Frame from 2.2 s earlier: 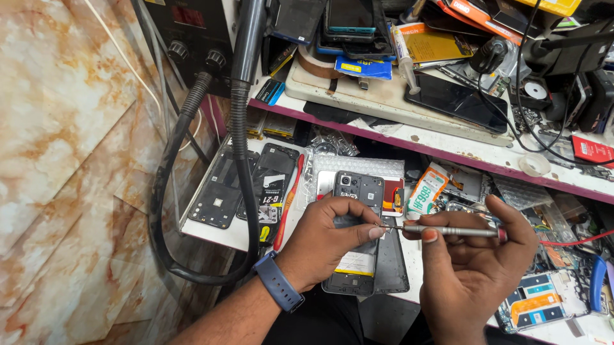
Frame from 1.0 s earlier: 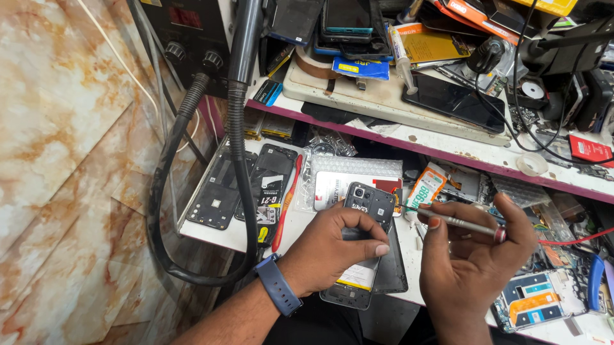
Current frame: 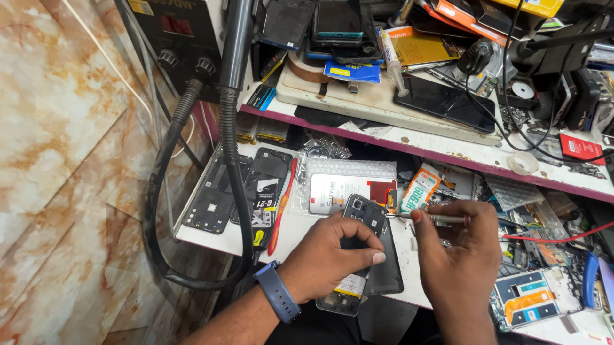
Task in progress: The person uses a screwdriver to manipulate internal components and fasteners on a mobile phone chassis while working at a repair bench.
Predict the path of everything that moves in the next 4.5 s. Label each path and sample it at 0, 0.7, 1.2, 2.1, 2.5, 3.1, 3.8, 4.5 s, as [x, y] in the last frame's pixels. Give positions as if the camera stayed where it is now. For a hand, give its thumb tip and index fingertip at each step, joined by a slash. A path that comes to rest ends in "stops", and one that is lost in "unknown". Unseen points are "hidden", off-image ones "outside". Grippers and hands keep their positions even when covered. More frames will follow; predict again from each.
opened black phone chassis with yellow-striped battery: [352, 254] [352, 254] [353, 255] [346, 240] stops
silver precision screwdriver with red cap: [432, 218] [436, 216] [433, 216] [428, 227] [423, 231] stops
left hand: [380, 259]/[378, 254] [382, 257]/[377, 250] [384, 257]/[380, 253] [375, 242]/[368, 237] stops
right hand: [419, 214]/[445, 208] [423, 216]/[455, 202] [422, 212]/[453, 194] [414, 224]/[455, 195] [408, 232]/[450, 200] [409, 233]/[449, 199] [406, 241]/[440, 198] [409, 239]/[445, 200]

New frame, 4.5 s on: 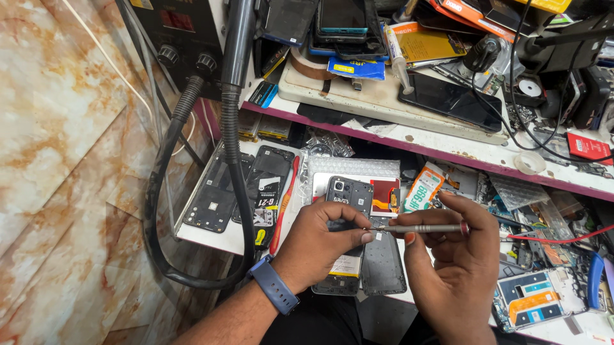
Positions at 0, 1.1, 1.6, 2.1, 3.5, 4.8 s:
opened black phone chassis with yellow-striped battery: [343, 236] [351, 258] [355, 261] [353, 258] [347, 242] [348, 252]
silver precision screwdriver with red cap: [420, 228] [447, 217] [437, 218] [436, 218] [434, 228] [439, 227]
left hand: [371, 238]/[369, 232] [378, 261]/[375, 248] [383, 264]/[380, 252] [381, 260]/[378, 248] [369, 233]/[372, 228] [377, 256]/[380, 238]
right hand: [410, 237]/[447, 197] [434, 223]/[482, 192] [429, 225]/[469, 192] [428, 227]/[468, 192] [426, 231]/[470, 196] [425, 234]/[472, 197]

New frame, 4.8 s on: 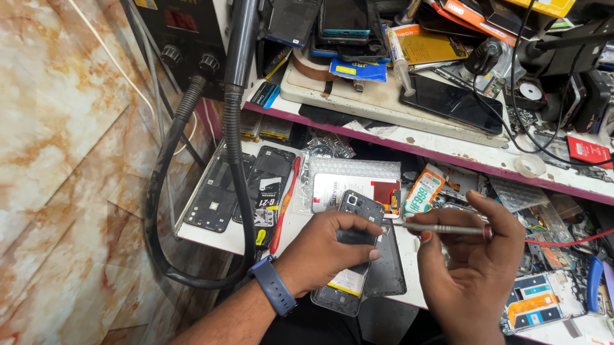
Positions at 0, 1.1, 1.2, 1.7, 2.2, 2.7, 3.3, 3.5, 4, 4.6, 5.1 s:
opened black phone chassis with yellow-striped battery: [349, 252] [352, 256] [352, 256] [352, 257] [350, 260] [349, 257] [325, 216] [309, 204] [310, 209] [336, 235] [335, 232]
silver precision screwdriver with red cap: [440, 228] [430, 220] [430, 220] [428, 220] [428, 221] [425, 216] [421, 216] [381, 224] [378, 224] [416, 216] [414, 218]
left hand: [378, 256]/[381, 238] [371, 259]/[383, 249] [371, 260]/[383, 250] [371, 259]/[383, 249] [368, 262]/[382, 253] [365, 260]/[379, 251] [342, 211]/[350, 198] [316, 184]/[329, 179] [319, 187]/[332, 187] [362, 229]/[365, 215] [358, 224]/[362, 218]
right hand: [426, 234]/[473, 198] [418, 226]/[457, 193] [418, 226]/[458, 193] [417, 226]/[455, 192] [408, 220]/[428, 209] [416, 214]/[438, 210] [415, 213]/[432, 199] [380, 222]/[390, 208] [378, 224]/[388, 209] [423, 212]/[440, 198] [421, 213]/[437, 199]

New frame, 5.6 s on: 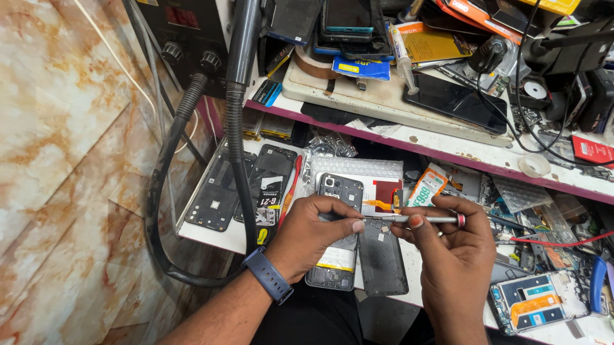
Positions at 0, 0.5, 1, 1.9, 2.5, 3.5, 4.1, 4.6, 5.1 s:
opened black phone chassis with yellow-striped battery: [336, 232] [338, 236] [346, 246] [351, 259] [353, 261] [342, 236] [342, 237] [342, 238] [339, 234]
silver precision screwdriver with red cap: [413, 218] [415, 220] [420, 223] [426, 223] [419, 218] [424, 224] [421, 224] stops
left hand: [360, 226]/[361, 221] [362, 233]/[362, 227] [371, 255]/[369, 251] [375, 270]/[366, 272] [376, 261]/[373, 265] [362, 225]/[365, 220] [363, 228]/[367, 223] stops
right hand: [419, 216]/[436, 200] [419, 218]/[439, 200] [415, 229]/[444, 208] [415, 221]/[432, 216] [407, 217]/[424, 213] [417, 225]/[459, 197] [412, 225]/[453, 197] stops

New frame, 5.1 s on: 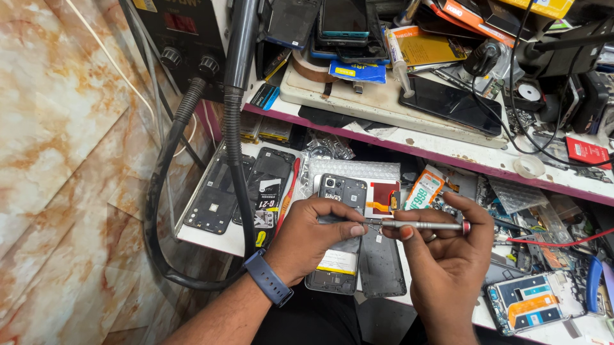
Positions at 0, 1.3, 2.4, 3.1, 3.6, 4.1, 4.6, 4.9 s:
opened black phone chassis with yellow-striped battery: [338, 234] [321, 209] [314, 203] [313, 204] [312, 205] [337, 215] [339, 216] [336, 212]
silver precision screwdriver with red cap: [417, 225] [430, 226] [393, 228] [392, 229] [385, 227] [413, 217] [411, 218] [421, 216]
left hand: [361, 232]/[363, 224] [321, 183]/[333, 190] [314, 180]/[325, 184] [310, 181]/[321, 184] [321, 190]/[325, 189] [359, 223]/[361, 212] [362, 225]/[363, 214] [359, 221]/[355, 182]
right hand: [409, 227]/[449, 196] [417, 227]/[473, 191] [383, 227]/[401, 218] [377, 227]/[400, 222] [377, 236]/[395, 199] [412, 217]/[437, 196] [407, 219]/[432, 197] [417, 218]/[450, 194]

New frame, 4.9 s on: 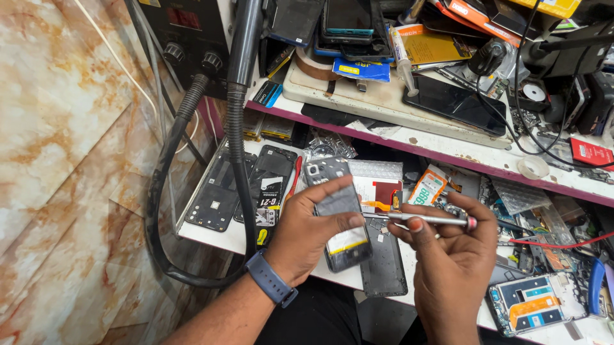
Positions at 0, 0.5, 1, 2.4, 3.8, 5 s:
opened black phone chassis with yellow-striped battery: [338, 213] [320, 192] [320, 194] [307, 186] [349, 208] [343, 201]
silver precision screwdriver with red cap: [423, 218] [398, 235] [385, 238] [398, 229] [419, 218] [419, 222]
left hand: [361, 222]/[357, 183] [333, 189]/[318, 156] [335, 190]/[318, 158] [319, 199]/[307, 149] [363, 218]/[367, 212] [361, 216]/[361, 211]
right hand: [419, 219]/[452, 196] [385, 241]/[422, 200] [370, 242]/[395, 208] [383, 227]/[401, 210] [425, 212]/[441, 200] [419, 215]/[436, 205]

